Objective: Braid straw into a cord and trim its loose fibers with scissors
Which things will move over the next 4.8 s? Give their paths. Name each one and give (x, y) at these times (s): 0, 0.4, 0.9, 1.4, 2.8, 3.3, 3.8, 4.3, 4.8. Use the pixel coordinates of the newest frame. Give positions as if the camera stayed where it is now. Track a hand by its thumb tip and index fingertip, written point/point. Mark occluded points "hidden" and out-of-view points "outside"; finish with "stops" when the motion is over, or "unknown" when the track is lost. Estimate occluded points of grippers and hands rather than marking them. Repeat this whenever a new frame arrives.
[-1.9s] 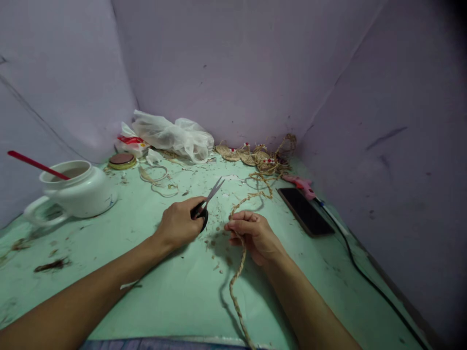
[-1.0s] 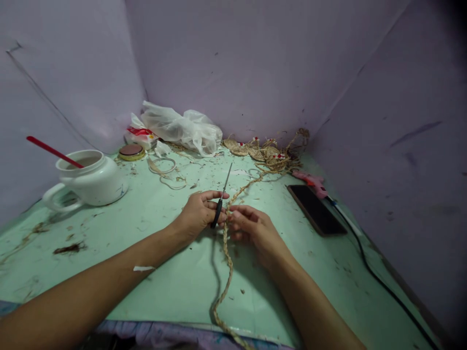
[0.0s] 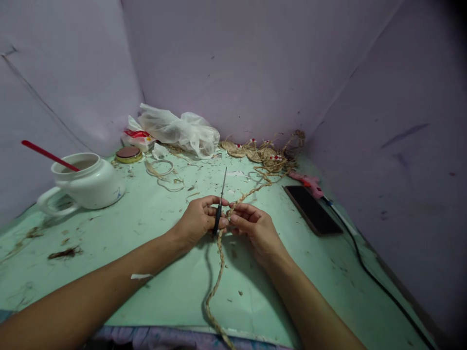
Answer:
braided straw cord: (227, 216) (231, 214) (243, 221) (243, 221) (242, 217) (243, 217) (243, 216) (251, 215) (245, 210)
left hand: (233, 221)/(227, 205) (236, 223)/(228, 208) (212, 222)/(223, 202) (207, 220)/(223, 201) (204, 216)/(220, 198) (203, 213)/(219, 198) (207, 210)/(217, 198) (206, 214)/(219, 202) (204, 215)/(219, 196)
right hand: (229, 216)/(232, 209) (232, 212)/(234, 206) (238, 212)/(235, 206) (237, 216)/(232, 210) (239, 209)/(240, 201) (239, 209)/(241, 201) (240, 211)/(243, 203) (243, 203)/(248, 203) (243, 205)/(240, 197)

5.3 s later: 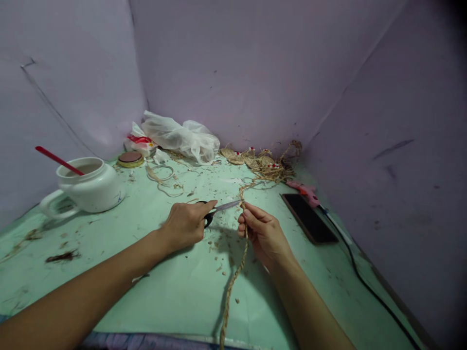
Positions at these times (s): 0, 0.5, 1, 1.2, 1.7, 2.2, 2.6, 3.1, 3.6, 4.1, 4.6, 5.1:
black-handled scissors: (216, 209) (213, 205) (218, 213) (216, 209) (219, 207) (222, 210) (229, 191) (233, 196) (215, 216) stops
braided straw cord: (244, 216) (247, 217) (248, 218) (247, 218) (221, 226) (229, 224) (231, 219) (229, 218) (236, 220) (231, 224) stops
left hand: (202, 219)/(217, 203) (203, 216)/(216, 204) (203, 223)/(219, 207) (207, 220)/(218, 206) (228, 223)/(225, 209) (231, 225)/(225, 209) (236, 197)/(232, 193) (235, 209)/(236, 198) (201, 229)/(217, 211) (202, 231)/(218, 211) (200, 231)/(220, 213) (196, 228)/(217, 215)
right hand: (242, 211)/(240, 203) (247, 207)/(240, 205) (243, 212)/(248, 212) (241, 214)/(246, 214) (217, 232)/(221, 236) (227, 221)/(224, 220) (224, 226)/(223, 227) (229, 228)/(221, 226) (230, 219)/(230, 218) (228, 222)/(226, 220) (229, 226)/(225, 222) (226, 228)/(224, 221)

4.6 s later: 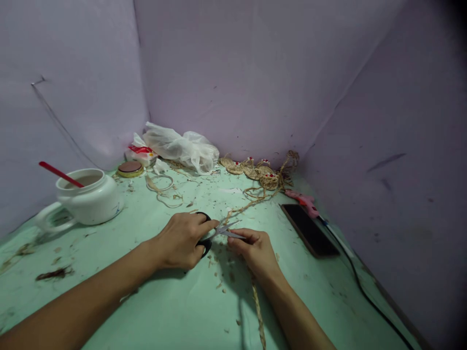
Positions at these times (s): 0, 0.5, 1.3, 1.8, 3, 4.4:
black-handled scissors: (217, 230) (216, 232) (213, 232) (211, 218) (212, 227) (218, 231)
braided straw cord: (232, 236) (230, 239) (232, 240) (237, 232) (241, 234) (237, 240)
left hand: (200, 245)/(219, 226) (196, 242)/(217, 227) (194, 237)/(214, 231) (199, 232)/(213, 216) (196, 236)/(213, 220) (206, 243)/(222, 221)
right hand: (229, 240)/(225, 235) (226, 242)/(223, 235) (228, 240)/(225, 236) (232, 233)/(229, 223) (232, 233)/(234, 225) (232, 232)/(232, 226)

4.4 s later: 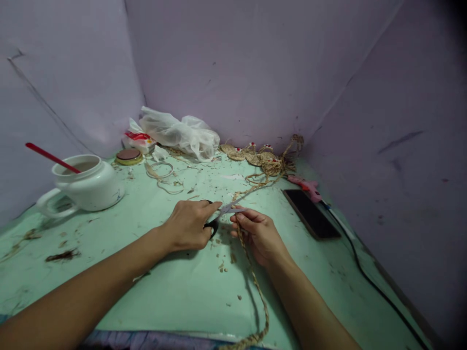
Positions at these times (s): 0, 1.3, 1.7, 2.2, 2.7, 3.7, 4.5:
black-handled scissors: (219, 215) (211, 198) (222, 212) (215, 203) (220, 208) (214, 198) (235, 209)
braided straw cord: (238, 223) (238, 217) (239, 222) (248, 212) (243, 214) (243, 218) (238, 217)
left hand: (208, 227)/(223, 206) (217, 211)/(215, 203) (210, 223)/(221, 205) (206, 215)/(214, 205) (208, 220)/(221, 202) (216, 211)/(217, 200) (246, 228)/(238, 212)
right hand: (233, 215)/(233, 210) (237, 213)/(237, 205) (237, 213)/(239, 206) (247, 206)/(242, 200) (241, 209)/(242, 203) (238, 211)/(242, 202) (241, 206)/(248, 204)

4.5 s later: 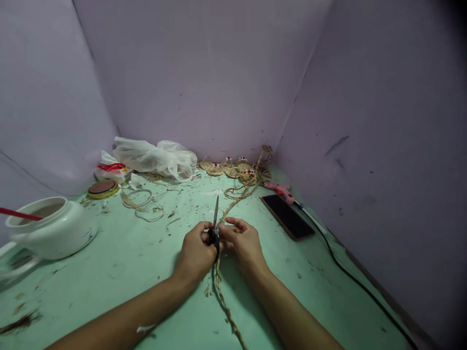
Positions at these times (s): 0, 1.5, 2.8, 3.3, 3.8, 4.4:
black-handled scissors: (215, 227) (201, 230) (205, 228) (205, 224) (196, 215) (212, 231)
braided straw cord: (218, 235) (225, 228) (225, 232) (224, 231) (225, 231) (219, 234)
left hand: (226, 245)/(218, 229) (189, 241)/(201, 224) (191, 240)/(205, 220) (191, 237)/(207, 217) (204, 226)/(201, 218) (225, 248)/(218, 233)

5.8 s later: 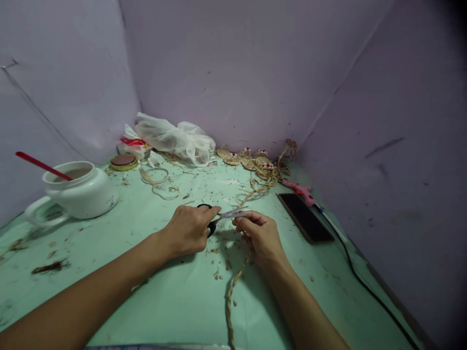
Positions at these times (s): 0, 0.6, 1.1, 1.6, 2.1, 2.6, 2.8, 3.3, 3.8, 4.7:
black-handled scissors: (219, 217) (221, 217) (220, 215) (223, 211) (228, 218) (222, 216) stops
braided straw cord: (239, 222) (237, 222) (236, 220) (230, 222) (233, 225) (238, 226) (235, 227) (236, 227) (231, 224) (243, 220)
left hand: (203, 228)/(220, 213) (207, 231)/(223, 208) (206, 225)/(221, 219) (240, 231)/(229, 213) (239, 238)/(232, 223) (209, 229)/(223, 210) (209, 229)/(225, 210) (204, 227)/(221, 217) (234, 232)/(230, 216) (211, 230)/(224, 210)
right hand: (235, 217)/(235, 217) (231, 220)/(232, 218) (233, 218)/(236, 219) (231, 217)/(230, 213) (236, 215)/(238, 206) (236, 218)/(238, 211) (234, 220)/(235, 213) (234, 220)/(234, 215) (229, 221)/(232, 218) (242, 220)/(237, 210)

